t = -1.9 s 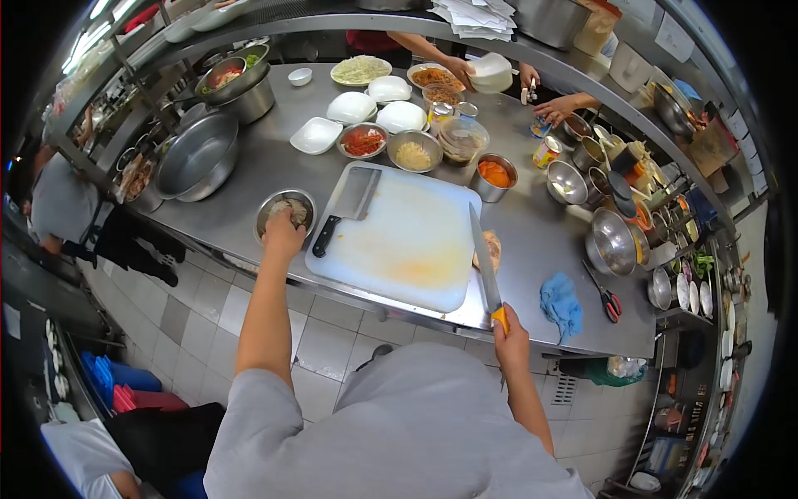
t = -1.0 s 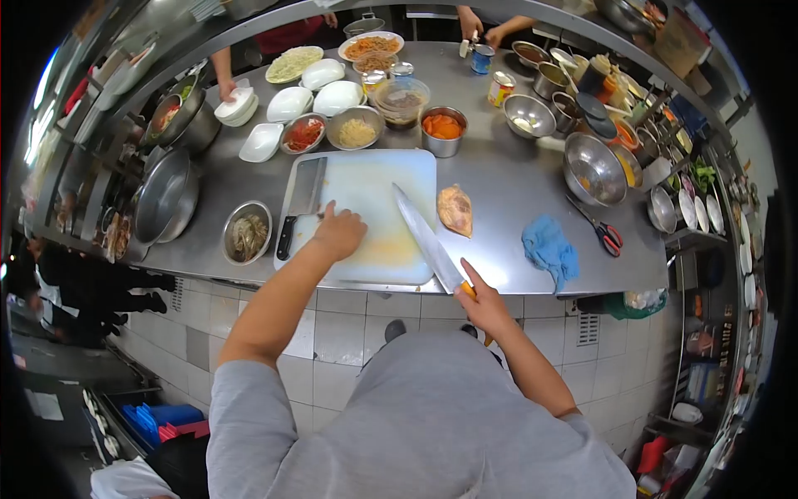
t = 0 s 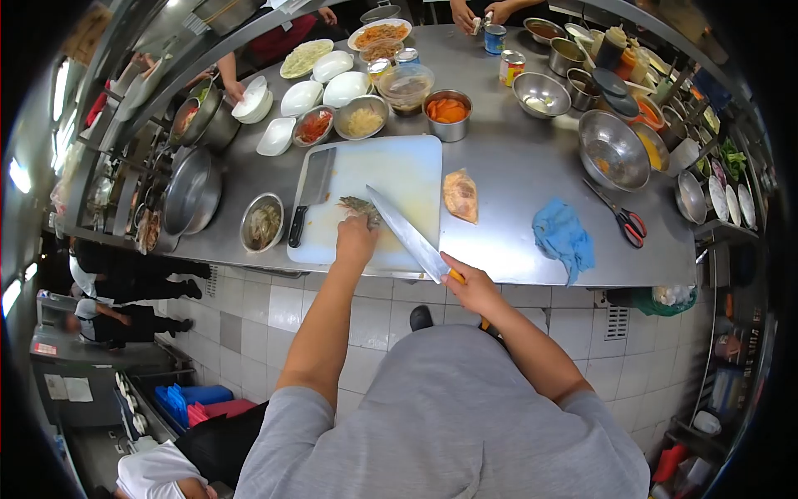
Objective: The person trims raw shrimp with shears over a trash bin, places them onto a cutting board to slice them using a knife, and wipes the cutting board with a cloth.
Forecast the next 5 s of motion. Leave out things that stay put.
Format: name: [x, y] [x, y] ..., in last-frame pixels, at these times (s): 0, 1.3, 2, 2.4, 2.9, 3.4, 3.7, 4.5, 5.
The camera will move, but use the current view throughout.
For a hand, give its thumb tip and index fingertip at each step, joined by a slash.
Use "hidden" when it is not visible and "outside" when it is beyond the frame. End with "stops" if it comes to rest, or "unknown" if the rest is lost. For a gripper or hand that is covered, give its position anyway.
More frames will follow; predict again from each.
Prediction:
long knife with yellow handle: [426, 254] [434, 261] [430, 271] [422, 270] [426, 272] [427, 276] [419, 267] [419, 261] [404, 263]
left hand: [375, 230]/[366, 218] [374, 226]/[368, 222] [372, 225]/[368, 220] [368, 224]/[363, 221] [369, 227]/[364, 222] [371, 227]/[366, 223] [367, 211]/[366, 214] [361, 207]/[329, 197] [353, 224]/[341, 205]
right hand: [443, 275]/[444, 254] [453, 285]/[447, 257] [453, 299]/[449, 273] [442, 298]/[439, 270] [450, 300]/[445, 272] [447, 306]/[443, 277] [445, 300]/[438, 268] [472, 302]/[444, 275] [455, 308]/[438, 279]

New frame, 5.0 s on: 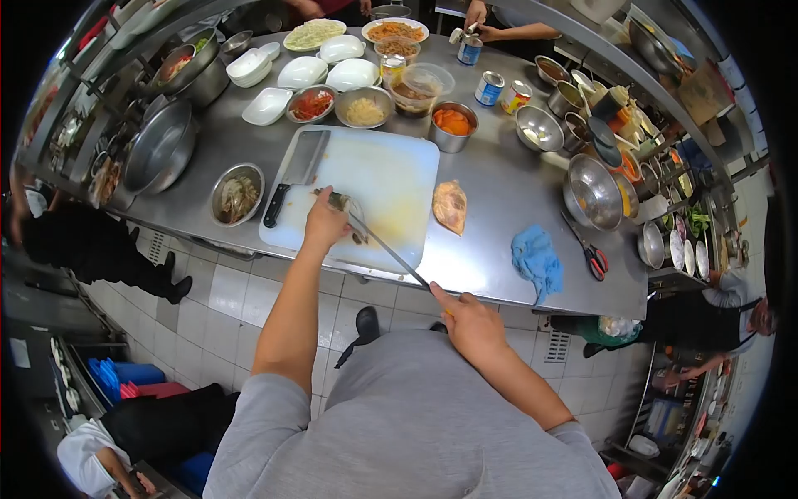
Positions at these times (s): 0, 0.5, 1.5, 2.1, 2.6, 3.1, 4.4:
long knife with yellow handle: [403, 263] [400, 267] [390, 263] [386, 264] [385, 261] [400, 277] [404, 279]
right hand: [449, 315]/[436, 284] [448, 316]/[435, 287] [434, 313]/[423, 281] [430, 317]/[420, 283] [433, 312]/[421, 280] [453, 332]/[440, 301] [458, 335]/[447, 304]

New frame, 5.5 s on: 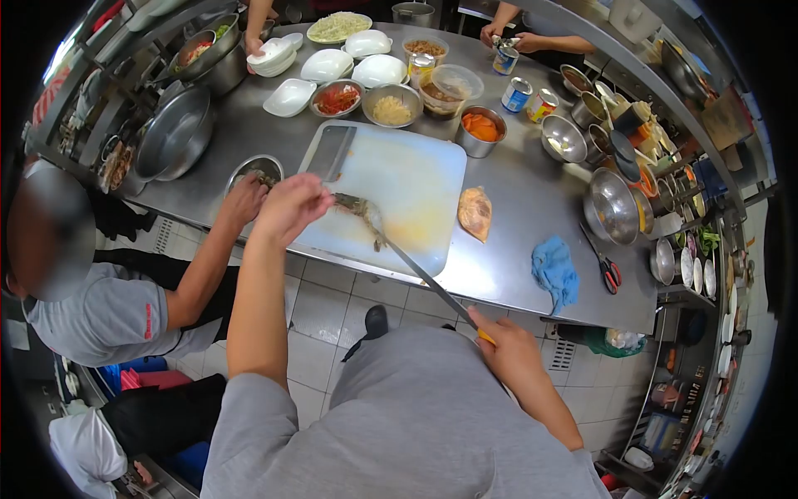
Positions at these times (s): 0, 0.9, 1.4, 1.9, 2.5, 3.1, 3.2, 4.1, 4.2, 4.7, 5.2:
long knife with yellow handle: [436, 286] [455, 274] [455, 276] [454, 271] [471, 262] [469, 266] [464, 266] [457, 272] [462, 278] stops
raw whole shrimp: hidden hidden hidden [256, 186] [366, 168] [412, 194] [413, 193] [405, 198] stops
left hand: [317, 186]/[318, 185] [261, 166]/[263, 164] [251, 187]/[257, 169] [247, 196]/[241, 186] [356, 167]/[356, 152] [411, 222]/[406, 206] [413, 221]/[409, 204] [411, 225]/[404, 216] [412, 225]/[406, 216] [410, 224]/[409, 213] [406, 221]/[401, 212]
right hand: [481, 339]/[473, 308] [479, 325]/[479, 295] [475, 331]/[480, 299] [477, 322]/[479, 291] [486, 303]/[493, 272] [480, 297]/[484, 273] [478, 299]/[480, 273] [472, 305]/[473, 278] [477, 313]/[476, 285] stops

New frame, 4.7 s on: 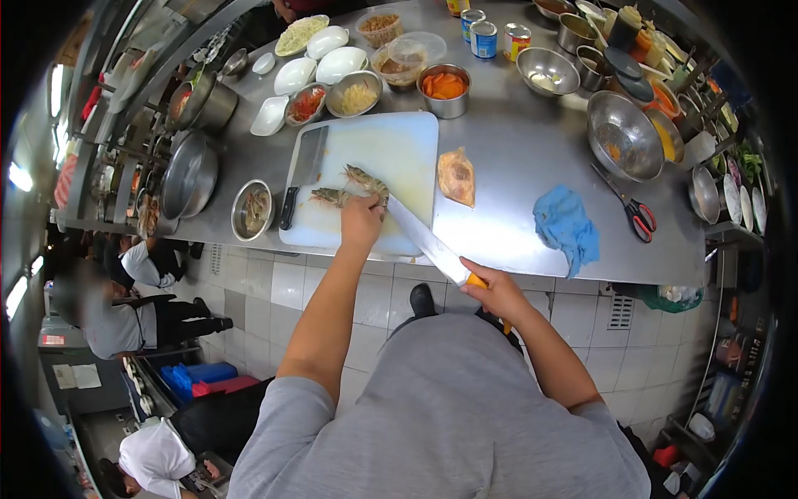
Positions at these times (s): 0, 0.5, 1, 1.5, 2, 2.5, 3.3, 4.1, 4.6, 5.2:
long knife with yellow handle: [440, 253] [437, 256] [449, 252] [436, 260] [433, 258] [437, 265] [445, 253] [458, 274] [438, 259] [417, 242]
raw whole shrimp: [372, 185] [368, 185] [368, 187] [367, 188] [365, 188] [367, 191] [376, 203] [380, 196] [380, 188] [330, 202]
left hand: [382, 206]/[379, 196] [378, 205]/[372, 197] [377, 207]/[376, 198] [377, 206]/[374, 198] [379, 212]/[371, 203] [378, 214]/[374, 211] [362, 187]/[358, 181] [369, 190]/[363, 176] [372, 195]/[351, 177] [299, 204]/[288, 191]
right hand: [463, 288]/[461, 258] [458, 289]/[457, 259] [475, 284]/[470, 254] [456, 294]/[453, 264] [454, 295]/[452, 263] [462, 305]/[460, 271] [496, 292]/[465, 266] [507, 326]/[485, 295] [480, 311]/[465, 277] [455, 301]/[445, 266]

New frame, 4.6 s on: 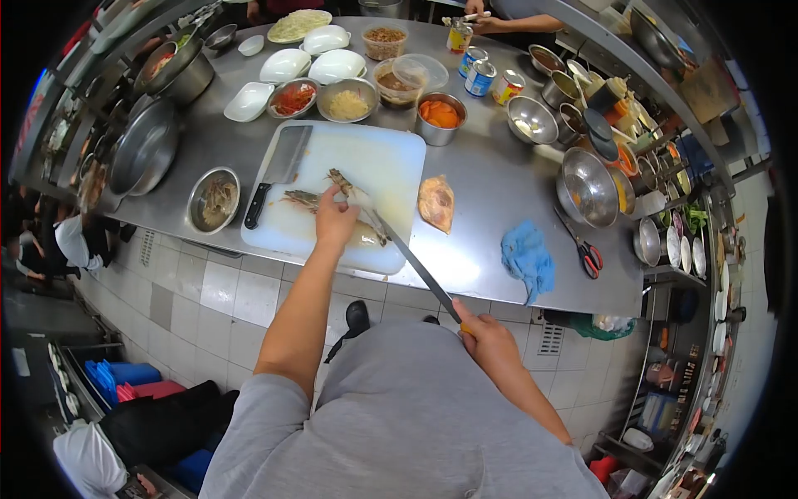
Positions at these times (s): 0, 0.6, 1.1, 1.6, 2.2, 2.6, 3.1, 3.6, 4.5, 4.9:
long knife with yellow handle: [429, 279] [410, 261] [414, 263] [415, 265] [416, 266] [420, 265] [460, 256] [468, 259] [430, 274] [428, 281]
raw whole shrimp: [360, 201] [311, 207] [321, 199] stops
raw whole shrimp: hidden hidden hidden [209, 202] [195, 210] [200, 200] [238, 182] [360, 196] stops
left hand: [357, 207]/[336, 185] [282, 203]/[272, 187] [247, 203]/[230, 185] [202, 189]/[190, 184] [181, 174]/[166, 174] [188, 161]/[173, 160] [243, 134]/[227, 129] [336, 179]/[328, 186] [362, 227]/[350, 206] [358, 230]/[351, 207]
right hand: [464, 331]/[456, 299] [442, 321]/[439, 287] [439, 321]/[438, 288] [436, 321]/[436, 287] [441, 324]/[442, 290] [445, 324]/[447, 292] [470, 308]/[476, 277] [479, 309]/[486, 279] [455, 312]/[454, 284] [451, 316]/[447, 286]

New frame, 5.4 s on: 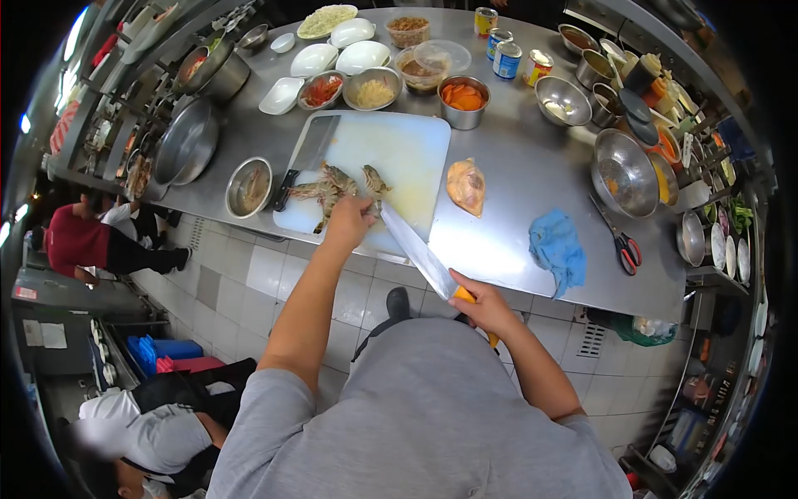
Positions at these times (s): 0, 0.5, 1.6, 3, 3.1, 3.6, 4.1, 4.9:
raw whole shrimp: [377, 186] [374, 193] [367, 205] [363, 209] [365, 209] [369, 210] [367, 212] [359, 201]
left hand: [372, 219]/[369, 200] [371, 216]/[366, 204] [374, 228]/[364, 221] [359, 201]/[349, 201] [364, 203]/[351, 198] [365, 208]/[347, 200] [361, 190]/[364, 180] [257, 157]/[253, 151]
right hand: [451, 300]/[450, 269] [454, 309]/[452, 277] [438, 305]/[438, 274] [478, 307]/[451, 278] [478, 308]/[451, 277] [484, 330]/[468, 302] [479, 327]/[470, 295] [462, 321]/[461, 287]

